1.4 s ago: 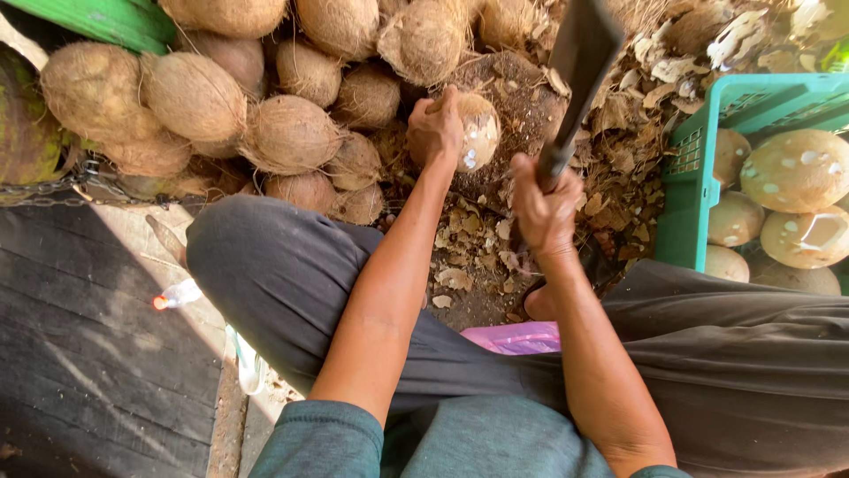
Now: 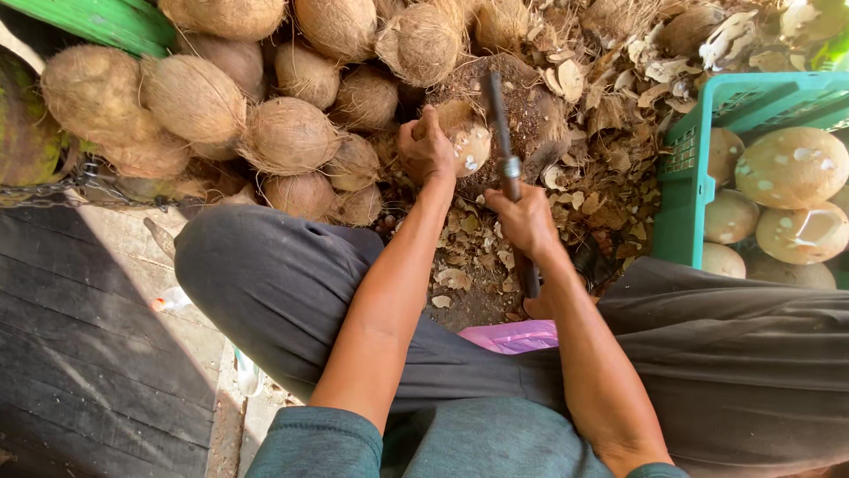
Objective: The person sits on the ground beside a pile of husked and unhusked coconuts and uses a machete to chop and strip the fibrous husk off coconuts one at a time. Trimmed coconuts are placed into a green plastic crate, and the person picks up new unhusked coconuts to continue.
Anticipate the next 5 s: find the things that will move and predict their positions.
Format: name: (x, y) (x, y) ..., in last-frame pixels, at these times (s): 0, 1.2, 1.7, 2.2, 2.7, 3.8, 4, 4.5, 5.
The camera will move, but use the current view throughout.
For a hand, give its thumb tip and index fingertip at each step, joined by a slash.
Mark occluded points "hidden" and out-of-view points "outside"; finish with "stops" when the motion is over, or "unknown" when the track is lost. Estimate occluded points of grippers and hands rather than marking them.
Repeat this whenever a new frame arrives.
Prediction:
machete with wooden handle: (509, 167) (507, 166) (506, 173) (505, 171) (515, 156) (518, 154) (522, 165) (514, 169) (539, 147)
left hand: (430, 104)/(431, 128) (432, 111)/(428, 119) (432, 107)/(428, 113) (435, 107)/(425, 110) (460, 121)/(437, 91) (454, 110)/(431, 92) (454, 105)/(432, 92) (446, 107)/(424, 98) (449, 111)/(425, 92)
right hand: (493, 194)/(501, 209) (488, 200)/(502, 212) (490, 196)/(496, 211) (484, 199)/(494, 210) (490, 181)/(499, 194) (499, 183)/(508, 199) (493, 179)/(497, 189) (489, 190)/(494, 192) (505, 172)/(511, 187)

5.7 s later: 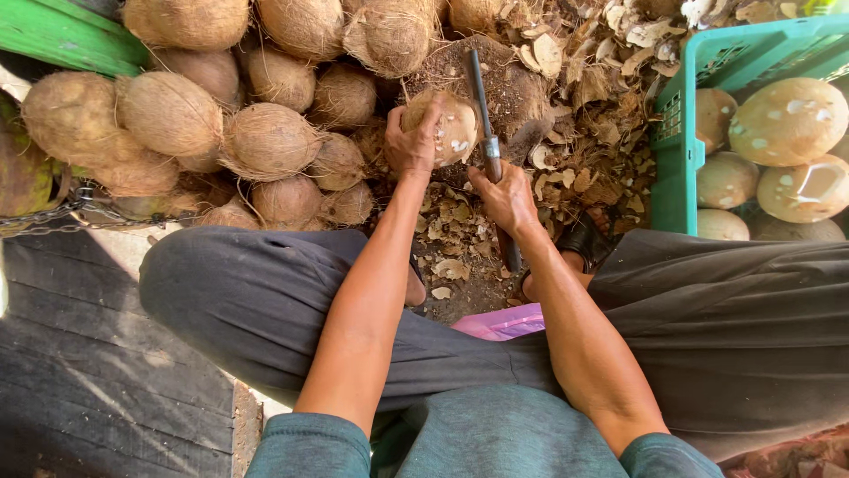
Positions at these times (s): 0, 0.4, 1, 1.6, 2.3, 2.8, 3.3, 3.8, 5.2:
partly shelled coconut: (439, 129) (445, 125) (435, 125) (400, 126) (431, 132) (436, 126) (439, 126) (443, 123) (431, 126)
machete with wooden handle: (492, 147) (504, 155) (487, 164) (504, 158) (506, 135) (500, 146) (494, 150) (510, 139) (491, 142)
left hand: (435, 97)/(412, 103) (449, 95)/(414, 105) (453, 92)/(381, 104) (390, 106)/(367, 97) (465, 113)/(418, 75) (416, 87)/(410, 85) (425, 85)/(433, 96) (431, 81)/(426, 87) (426, 90)/(411, 89)
right hand: (475, 171)/(491, 185) (494, 185)/(501, 195) (470, 185)/(477, 198) (515, 182)/(517, 182) (482, 160)/(494, 166) (481, 165)/(493, 178) (484, 167)/(495, 185) (492, 154)/(508, 179) (477, 177)/(488, 190)

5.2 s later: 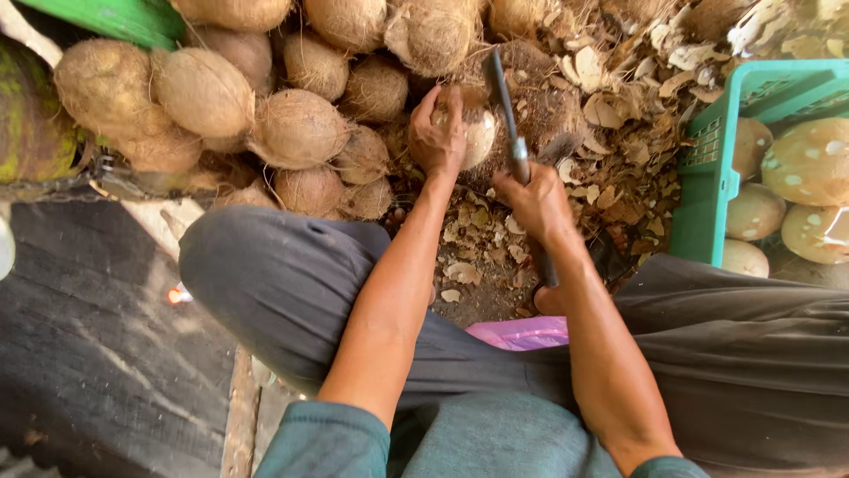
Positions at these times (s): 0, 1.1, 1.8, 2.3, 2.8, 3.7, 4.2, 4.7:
machete with wooden handle: (519, 150) (516, 163) (517, 161) (517, 167) (534, 160) (525, 160) (515, 165) (506, 173)
left hand: (458, 90)/(440, 88) (467, 103)/(445, 90) (458, 93)/(429, 101) (464, 90)/(433, 84) (460, 96)/(432, 95) stops
right hand: (500, 184)/(510, 198) (499, 182)/(511, 198) (500, 179)/(512, 198) (500, 192)/(511, 207) (505, 177)/(508, 190) (509, 185)/(522, 200) (493, 190)/(502, 204) (490, 198)/(503, 214)

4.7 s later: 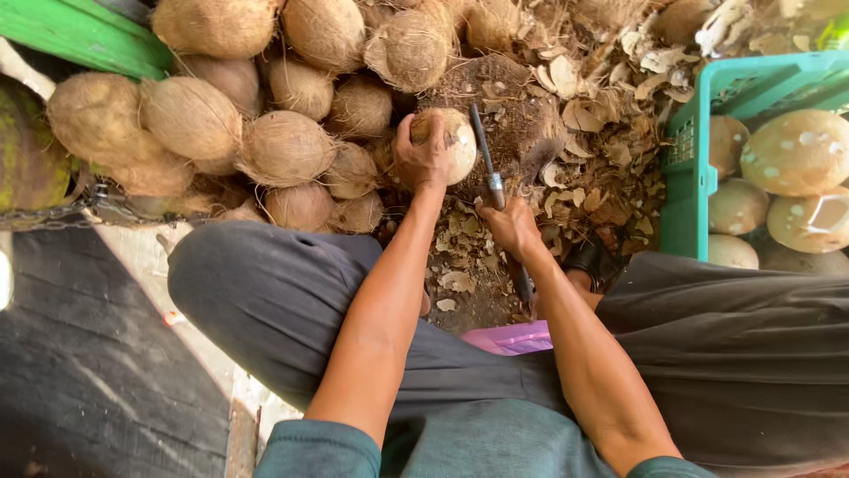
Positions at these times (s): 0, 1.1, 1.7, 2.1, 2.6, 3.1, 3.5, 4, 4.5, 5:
machete with wooden handle: (494, 182) (508, 172) (486, 187) (506, 181) (505, 181) (532, 149) (502, 165) (499, 162) (510, 152) (506, 165)
left hand: (436, 115)/(414, 114) (434, 118)/(407, 120) (431, 111)/(407, 114) (429, 112)/(406, 121) (426, 102)/(419, 106) (446, 110)/(422, 108) (432, 90)/(429, 108) stops
right hand: (480, 207)/(493, 222) (477, 189)/(478, 197) (465, 213)/(471, 222) (474, 203)/(479, 209) (508, 200)/(513, 208) (513, 167)/(522, 176) (484, 181)/(497, 198) (483, 179)/(499, 199) (485, 179)/(498, 196) (487, 184)/(495, 198)

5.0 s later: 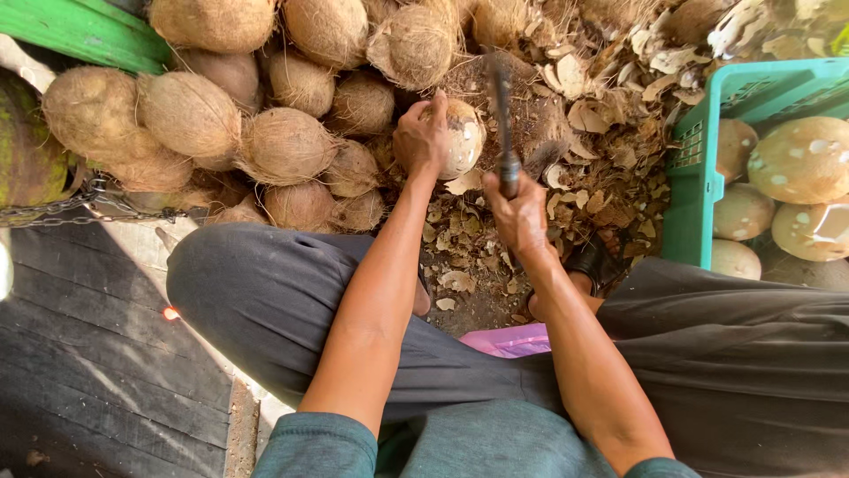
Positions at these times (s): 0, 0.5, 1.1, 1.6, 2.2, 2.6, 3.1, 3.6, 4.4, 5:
machete with wooden handle: (509, 165) (521, 163) (509, 173) (501, 163) (529, 146) (524, 150) (506, 177) (514, 174) (528, 163) (513, 184)
left hand: (437, 87)/(436, 107) (439, 90)/(432, 105) (443, 89)/(447, 110) (442, 89)/(429, 102) (452, 93)/(435, 98) (438, 100)/(407, 94) (448, 96)/(436, 109) (449, 100)/(442, 118) stops
right hand: (490, 184)/(497, 198) (490, 173)/(502, 193) (497, 196)/(506, 206) (486, 185)/(503, 201) (507, 173)/(515, 189) (505, 174)/(516, 192) (492, 193)/(505, 209) (505, 204)/(514, 215) (503, 184)/(515, 202) (490, 205)/(496, 214)

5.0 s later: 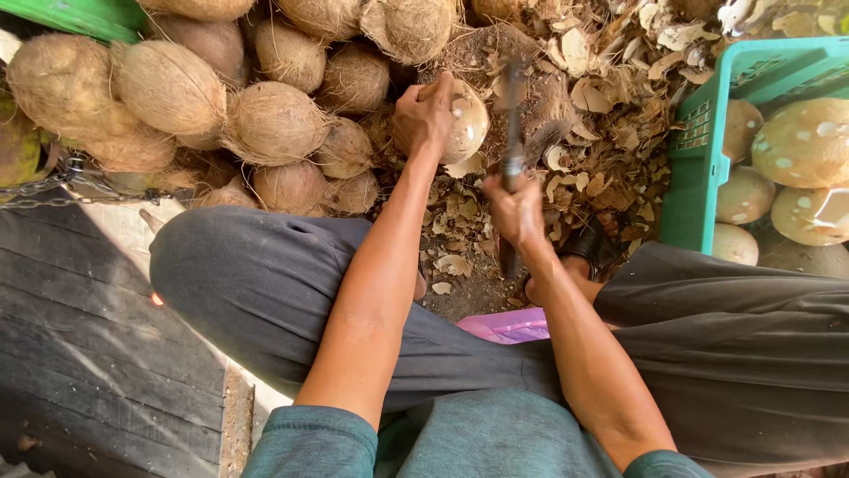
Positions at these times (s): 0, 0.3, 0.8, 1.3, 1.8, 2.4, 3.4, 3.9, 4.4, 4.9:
partly shelled coconut: (450, 122) (445, 120) (421, 112) (448, 107) (451, 110) (449, 114) (449, 117) (443, 111) (444, 117) (444, 119)
machete with wooden handle: (512, 166) (515, 152) (505, 139) (514, 142) (514, 146) (509, 138) (505, 157) (547, 126) (505, 143) (503, 141)
left hand: (445, 80)/(440, 96) (442, 72)/(431, 93) (461, 114)/(417, 77) (467, 58)/(444, 70) (442, 64)/(442, 85) (457, 68)/(437, 80) (464, 90)/(441, 80) (457, 67)/(428, 65) (448, 71)/(445, 95) (459, 85)/(443, 76)
right hand: (488, 187)/(494, 197) (495, 182)/(505, 191) (487, 169)/(500, 170) (502, 168)/(510, 174) (502, 159)/(506, 176) (493, 168)/(504, 185) (487, 182)/(496, 192) (518, 151)/(521, 163) (487, 159)/(501, 181) (487, 172)/(492, 179)

